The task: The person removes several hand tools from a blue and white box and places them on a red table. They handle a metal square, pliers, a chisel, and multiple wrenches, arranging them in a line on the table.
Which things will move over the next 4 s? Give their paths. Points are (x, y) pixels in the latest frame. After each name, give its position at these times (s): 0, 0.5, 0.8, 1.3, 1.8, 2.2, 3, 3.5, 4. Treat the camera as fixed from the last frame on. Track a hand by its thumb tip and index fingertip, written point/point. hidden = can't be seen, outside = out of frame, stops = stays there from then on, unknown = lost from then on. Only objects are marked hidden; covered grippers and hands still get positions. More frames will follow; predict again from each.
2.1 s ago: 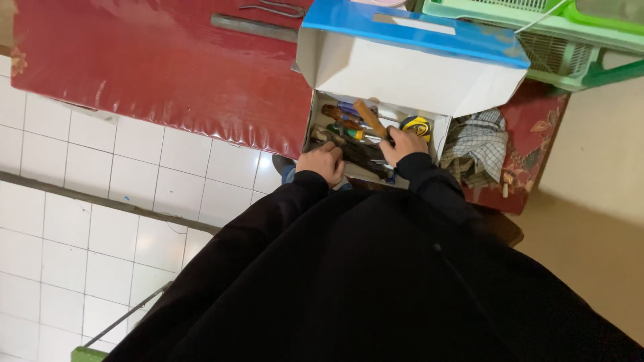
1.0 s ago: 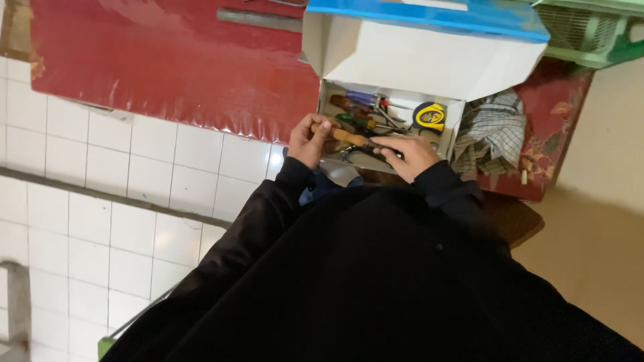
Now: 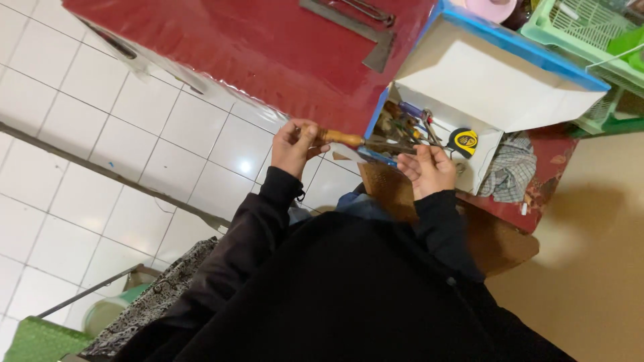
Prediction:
wooden-handled chisel: (364, 143) (305, 147) (283, 140) (269, 142) (271, 141) (265, 141) (229, 156) (227, 169) (234, 172)
left hand: (313, 126)/(314, 126) (251, 148)/(251, 128) (228, 148)/(227, 131) (201, 149)/(219, 148) (216, 151)/(220, 138) (214, 154)/(208, 131) (196, 157)/(200, 143) (219, 154)/(235, 152) (228, 154)/(245, 154)
right hand: (423, 148)/(419, 150) (364, 155)/(362, 141) (347, 136)/(347, 122) (336, 123)/(338, 132) (332, 131)/(330, 129) (329, 134)/(324, 129) (276, 169)/(267, 164) (235, 196)/(211, 193) (237, 200)/(219, 198)

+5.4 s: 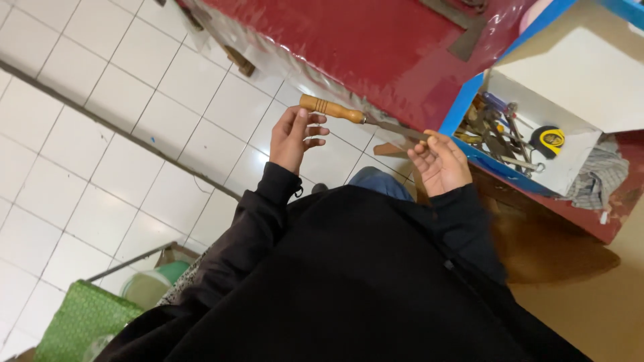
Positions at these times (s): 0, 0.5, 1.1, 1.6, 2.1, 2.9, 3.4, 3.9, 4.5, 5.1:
wooden-handled chisel: (364, 119) (377, 141) (369, 142) (357, 126) (348, 99) (378, 72) (383, 56) (371, 61) stops
left hand: (299, 109)/(314, 112) (320, 123)/(329, 127) (301, 130)/(311, 148) (286, 122)/(300, 142) (291, 103)/(296, 97) (366, 11)/outside outside (334, 12)/(335, 14) (343, 25)/(342, 25) (345, 22)/(342, 24)
right hand: (435, 140)/(429, 136) (446, 161)/(440, 155) (438, 142)/(435, 145) (424, 107)/(421, 111) (412, 76)/(410, 73) (416, 79)/(413, 81) (433, 68)/(423, 69) (419, 64)/(418, 69) (406, 67)/(414, 73) (403, 66)/(416, 71)

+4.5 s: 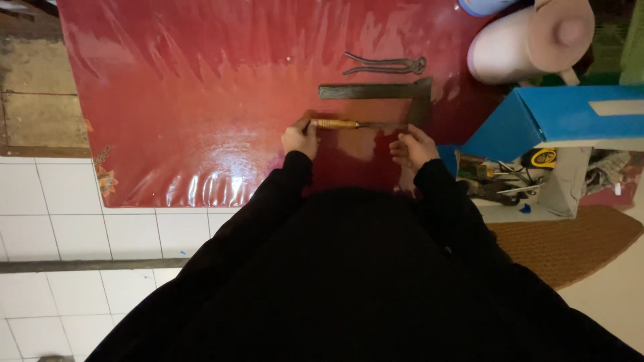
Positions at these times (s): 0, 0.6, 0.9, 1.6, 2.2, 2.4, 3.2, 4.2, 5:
wooden-handled chisel: (358, 125) (359, 122) (359, 121) (360, 120) (360, 125) (361, 125) (354, 97) stops
left hand: (314, 122)/(312, 119) (315, 121)/(313, 121) (316, 119)/(312, 120) (316, 120)/(314, 123) (322, 125)/(312, 124) (323, 125)/(313, 124) (325, 122)/(316, 113) (471, 169)/(471, 166) (486, 169)/(484, 163)
right hand: (402, 136)/(411, 125) (398, 133)/(411, 119) (398, 132)/(413, 119) (397, 130)/(412, 117) (397, 135)/(415, 117) (397, 137)/(412, 118) (397, 161)/(400, 148) (503, 162)/(509, 153) (487, 165)/(490, 145)

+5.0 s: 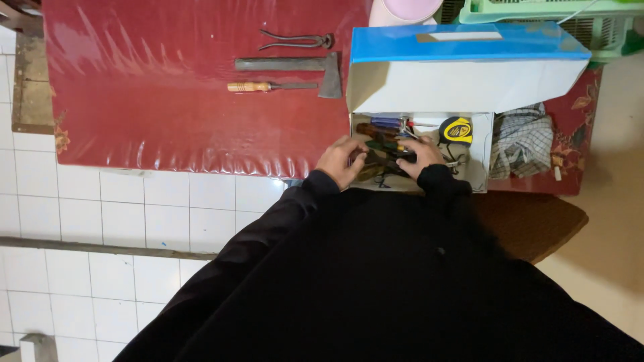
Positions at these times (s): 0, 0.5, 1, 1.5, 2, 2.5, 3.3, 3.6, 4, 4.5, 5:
wooden-handled chisel: (273, 86) (273, 86) (273, 86) (280, 100) (288, 116) (350, 158) (330, 175) (324, 174) (332, 161) (404, 186) (444, 158)
left hand: (363, 156)/(363, 150) (362, 159)/(362, 152) (300, 138)/(300, 134) (269, 118)/(264, 93) (273, 133)/(270, 118) (337, 165)/(330, 158) (327, 187)/(321, 181) (324, 187)/(320, 182) (328, 183)/(324, 179) (354, 195)/(361, 179) (378, 184)/(382, 171)
right hand: (398, 162)/(402, 142) (394, 165)/(394, 148) (359, 165)/(366, 165) (320, 173)/(325, 173) (319, 168)/(323, 167) (387, 162)/(383, 165) (369, 146)/(368, 142) (344, 146)/(342, 135) (327, 167)/(330, 163) (421, 183)/(409, 185) (461, 155)/(459, 161)

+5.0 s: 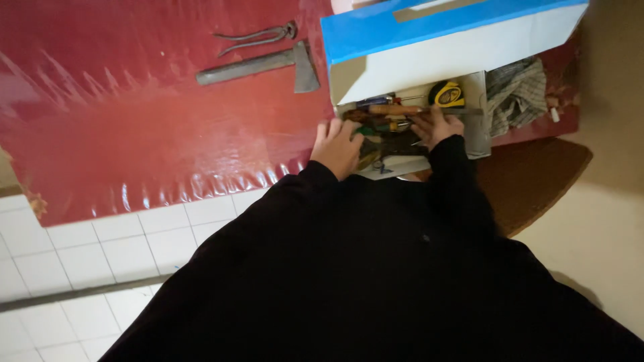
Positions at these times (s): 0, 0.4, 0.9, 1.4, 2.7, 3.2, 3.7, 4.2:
wooden-handled chisel: (423, 111) (417, 107) (395, 114) stops
dark metal scissors: hidden hidden hidden (405, 127) (476, 136) (420, 111) (417, 120) (417, 120)
left hand: (358, 154)/(359, 140) (359, 148)/(362, 134) (360, 146)/(364, 132) (362, 147)/(365, 129) (377, 163)/(378, 142) (372, 156)/(374, 146) (376, 158)/(377, 146) (382, 157)/(383, 140)
right hand: (440, 104)/(440, 111) (428, 112)/(426, 116) (412, 139)/(410, 109) (406, 132)/(405, 123) (472, 133)/(472, 132) (430, 125)/(427, 124) (428, 146)/(424, 137) (440, 146)/(441, 137)

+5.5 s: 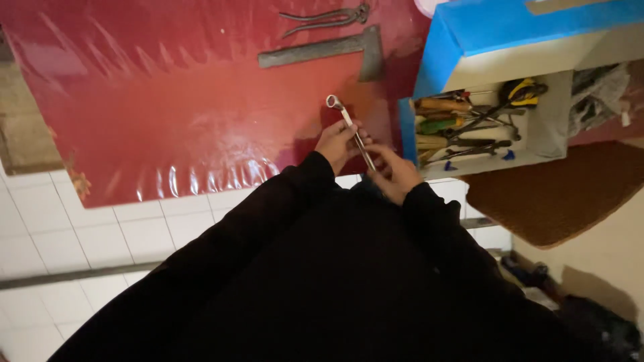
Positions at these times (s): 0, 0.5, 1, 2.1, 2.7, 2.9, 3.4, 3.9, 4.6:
silver ring wrench: (352, 131) (351, 131) (362, 117) (352, 118) (370, 115) (371, 116) (371, 105) stops
left hand: (355, 124)/(360, 124) (345, 111)/(357, 116) (354, 129)/(358, 117) (355, 129)/(360, 132) (337, 133)/(341, 109) (339, 134)/(342, 108) (333, 138)/(338, 111) (320, 120)/(321, 101) (295, 96)/(289, 70)
right hand: (373, 171)/(368, 142) (364, 158)/(353, 160) (371, 143)/(371, 142) (356, 145)/(361, 134) (373, 140)/(376, 135) (373, 140)/(377, 134) (371, 129)/(376, 122) (371, 130)/(376, 121) (368, 130)/(374, 118)

